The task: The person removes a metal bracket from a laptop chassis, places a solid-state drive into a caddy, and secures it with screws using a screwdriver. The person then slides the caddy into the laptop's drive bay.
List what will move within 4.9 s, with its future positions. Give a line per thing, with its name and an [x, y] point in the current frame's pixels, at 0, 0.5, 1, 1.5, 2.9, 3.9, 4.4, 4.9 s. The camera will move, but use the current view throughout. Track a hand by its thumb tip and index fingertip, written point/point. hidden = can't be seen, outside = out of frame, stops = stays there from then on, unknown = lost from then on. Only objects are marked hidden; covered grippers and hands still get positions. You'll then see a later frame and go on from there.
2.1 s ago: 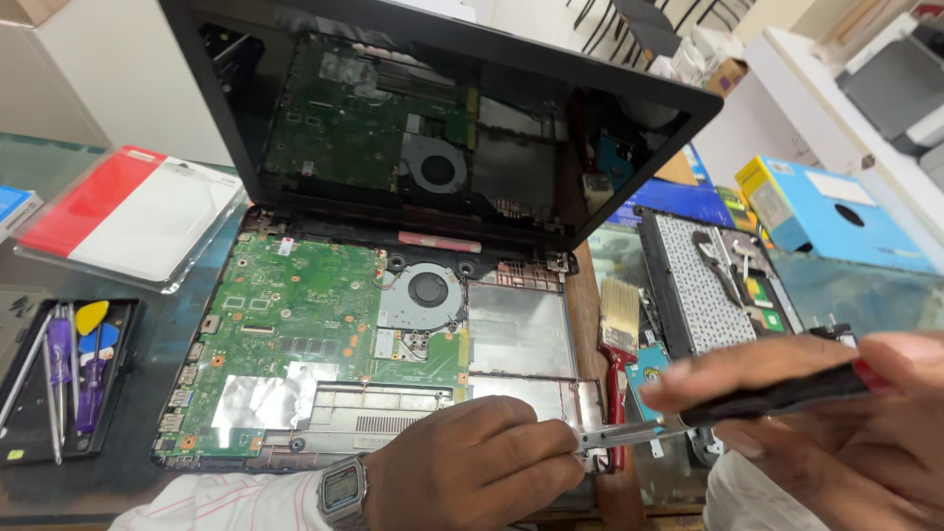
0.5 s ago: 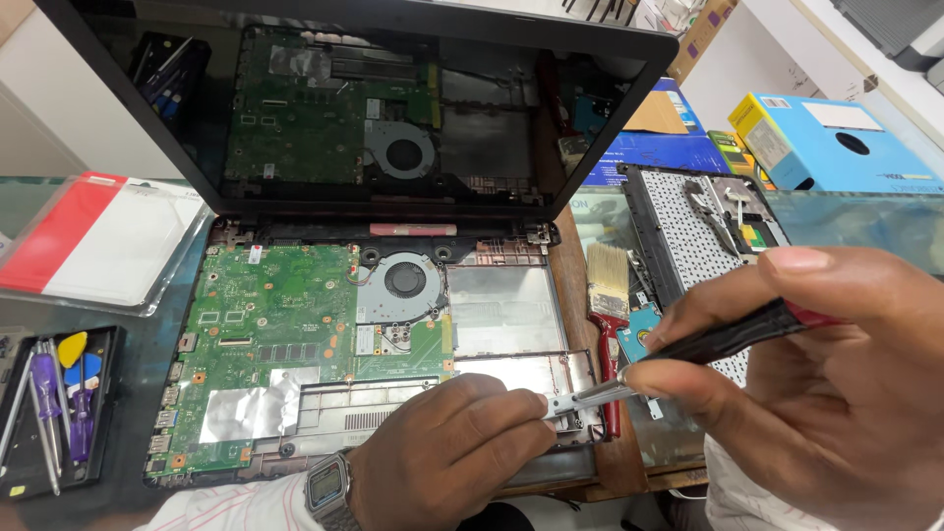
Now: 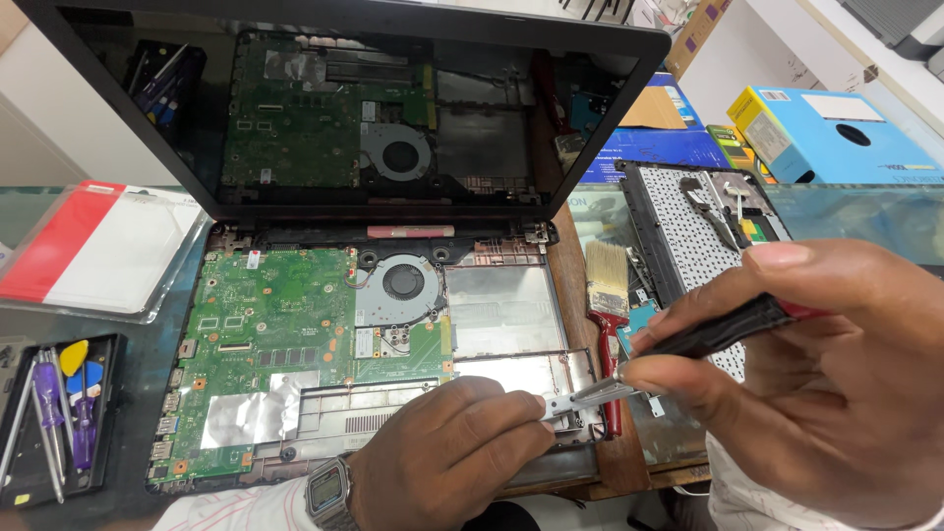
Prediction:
black screwdriver with red cap: [690, 344] [690, 346] [687, 340] [689, 345] [706, 353] [694, 358] [699, 391] [693, 386]
right hand: [682, 374]/[763, 254] [686, 363]/[696, 298] [669, 366]/[749, 240] [673, 377]/[745, 261] [698, 369]/[692, 314] [663, 385]/[681, 287] [709, 388]/[687, 341] [668, 392]/[772, 274]

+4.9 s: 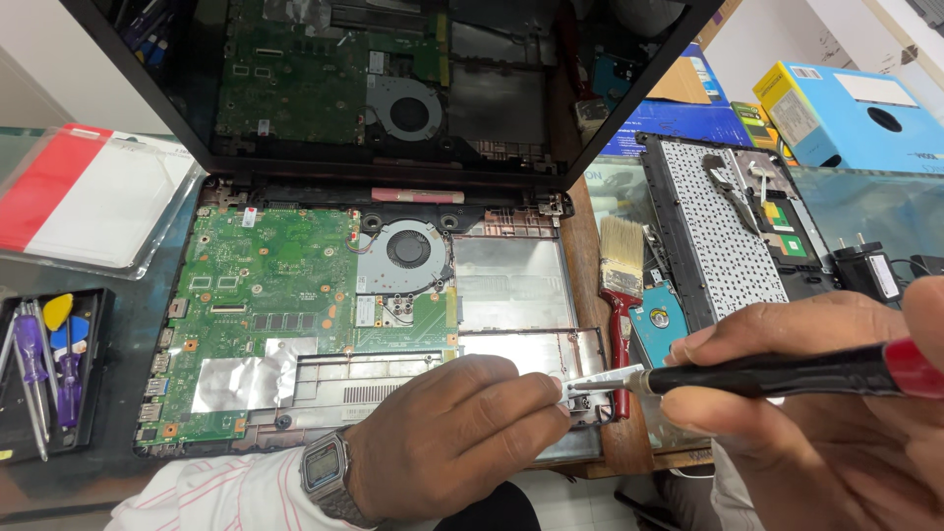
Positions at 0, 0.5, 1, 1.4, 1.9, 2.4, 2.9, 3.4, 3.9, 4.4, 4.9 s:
black screwdriver with red cap: [730, 378] [733, 390] [732, 359] [807, 340] [856, 252] [703, 184] [707, 197] [701, 165] [672, 201] [641, 219] [635, 224]
metal drive caddy with black SSD: [590, 383] [588, 389] [589, 388] [595, 366] [526, 327] [501, 259] [558, 288] [508, 213] [573, 244] [553, 259] [554, 260]
left hand: [520, 444]/[562, 414] [523, 446]/[561, 415] [524, 445]/[563, 416] [540, 414]/[551, 376] [482, 306]/[470, 250] [411, 263]/[392, 205] [467, 293]/[487, 262] [403, 233]/[435, 216] [414, 241]/[412, 177] [426, 254]/[434, 207] [430, 256]/[442, 219]
right hand: [696, 381]/[840, 258] [728, 391]/[698, 349] [675, 370]/[736, 281] [881, 346]/[870, 324] [938, 256]/[885, 260] [612, 216]/[608, 144] [641, 212]/[621, 185] [611, 184]/[596, 110] [623, 225]/[611, 165] [598, 244]/[586, 192] [594, 248]/[579, 202]

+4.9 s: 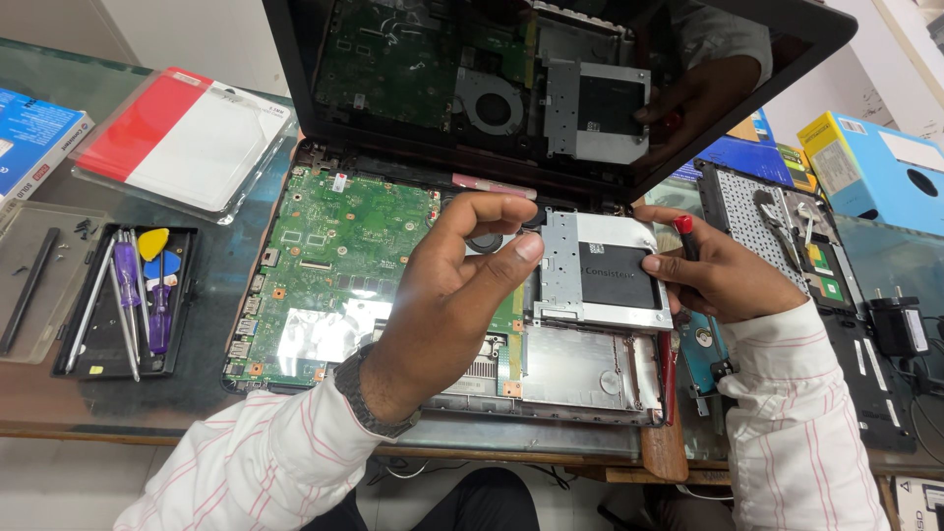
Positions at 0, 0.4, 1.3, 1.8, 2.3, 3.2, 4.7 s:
black screwdriver with red cap: [689, 246] [683, 250] [746, 249] [745, 254] [728, 253] [721, 244] [670, 243]
metal drive caddy with black SSD: [602, 270] [600, 272] [662, 273] [669, 283] [653, 281] [645, 274] [602, 272]
left hand: [528, 245]/[533, 213] [542, 260]/[543, 231] [545, 272]/[544, 247] [546, 269]/[546, 244] [548, 272]/[546, 247] [548, 273]/[545, 248] [546, 291]/[541, 250]
right hand: [647, 264]/[633, 218] [640, 265]/[631, 222] [703, 266]/[688, 224] [708, 272]/[688, 232] [694, 274]/[672, 232] [683, 261]/[667, 220] [632, 257]/[626, 226]

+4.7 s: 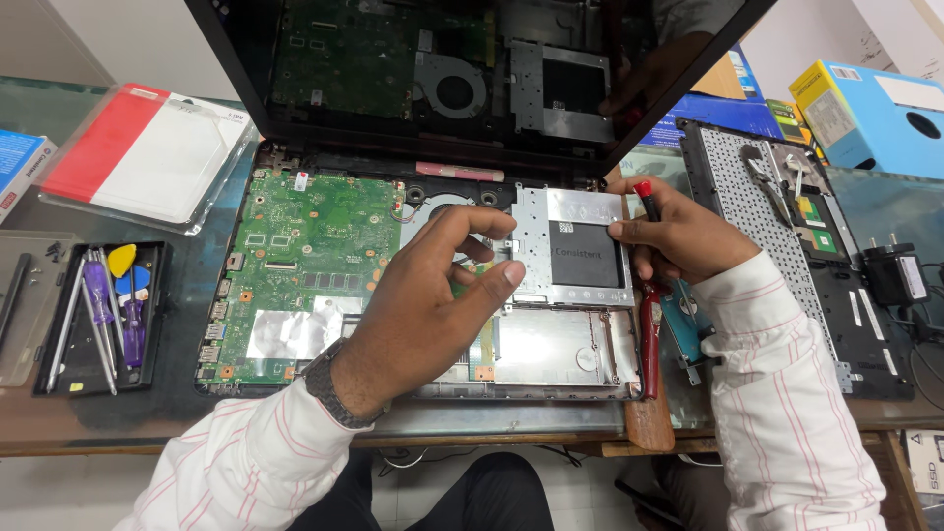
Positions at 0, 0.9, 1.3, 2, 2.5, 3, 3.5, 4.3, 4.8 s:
black screwdriver with red cap: [652, 211] [626, 219] [629, 222] [657, 221] [653, 219] [778, 213] [703, 362] [691, 312] [668, 310]
paintbrush with red handle: [649, 313] [649, 313] [649, 313] [649, 313] [649, 313] [649, 313] [649, 313] [720, 288] [713, 282]
left hand: [514, 270]/[509, 229] [462, 299]/[489, 263] [506, 321]/[507, 260] [510, 334]/[518, 264] [502, 320]/[509, 245] [486, 302]/[492, 228] [485, 288]/[487, 217] [457, 232]/[439, 170] [323, 140]/[318, 86]
right hand: [613, 229]/[607, 198] [589, 229]/[596, 195] [592, 233]/[601, 200] [620, 238]/[616, 205] [616, 238]/[615, 199] [776, 173]/[768, 160] [700, 370]/[727, 372] [690, 335]/[714, 327] [675, 341]/[696, 340]

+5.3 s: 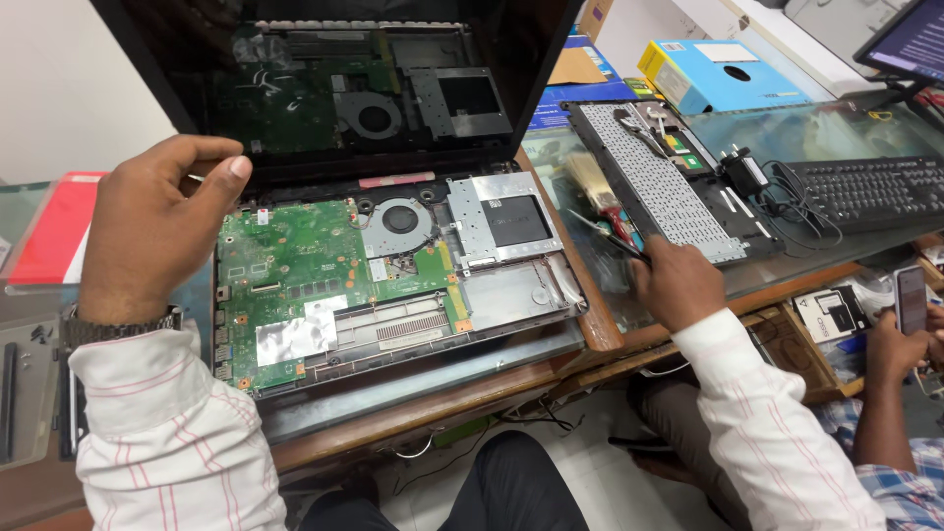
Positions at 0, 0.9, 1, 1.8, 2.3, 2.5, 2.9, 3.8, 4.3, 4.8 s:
black screwdriver with red cap: [622, 245] hidden hidden [604, 285] stops
metal drive caddy with black SSD: [503, 217] [502, 219] [505, 219] [517, 213] [550, 213] [544, 215] [543, 214] [540, 215] [540, 215] [550, 206]
paintbrush with red handle: [608, 207] [587, 173] stops
left hand: [242, 160]/[234, 150] [209, 148]/[200, 151] [212, 146]/[203, 151] [218, 144]/[213, 159] [226, 142]/[220, 158] [229, 145]/[221, 158] [241, 150]/[224, 158] [255, 160]/[229, 170] stops
right hand: [631, 263]/[652, 261] [533, 211]/[534, 200] [538, 211]/[533, 199] [550, 196]/[538, 187] [586, 201]/[573, 192] [575, 204]/[571, 194] [571, 204]/[564, 186] [572, 206]/[564, 186] [571, 205]/[560, 185] [584, 197]/[571, 179]

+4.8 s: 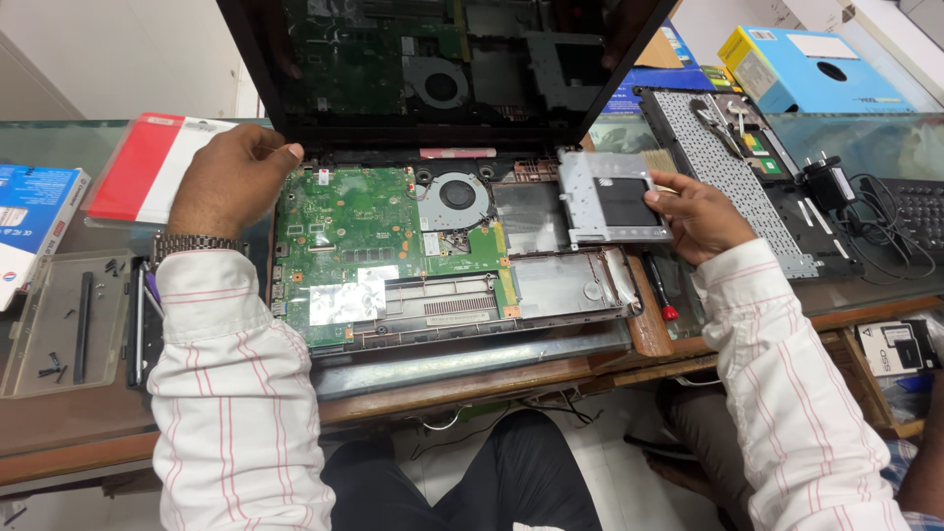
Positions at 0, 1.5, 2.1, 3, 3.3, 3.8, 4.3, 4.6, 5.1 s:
metal drive caddy with black SSD: [614, 198] [655, 163] [600, 204] [565, 197] [559, 201] [556, 201] [567, 201] [569, 206] [551, 205]
right hand: [647, 191]/[636, 169] [694, 163]/[696, 158] [627, 173]/[609, 174] [590, 178]/[578, 173] [588, 182]/[580, 175] [582, 187]/[581, 179] [599, 185]/[590, 180] [595, 188]/[587, 183] [586, 182]/[589, 165]

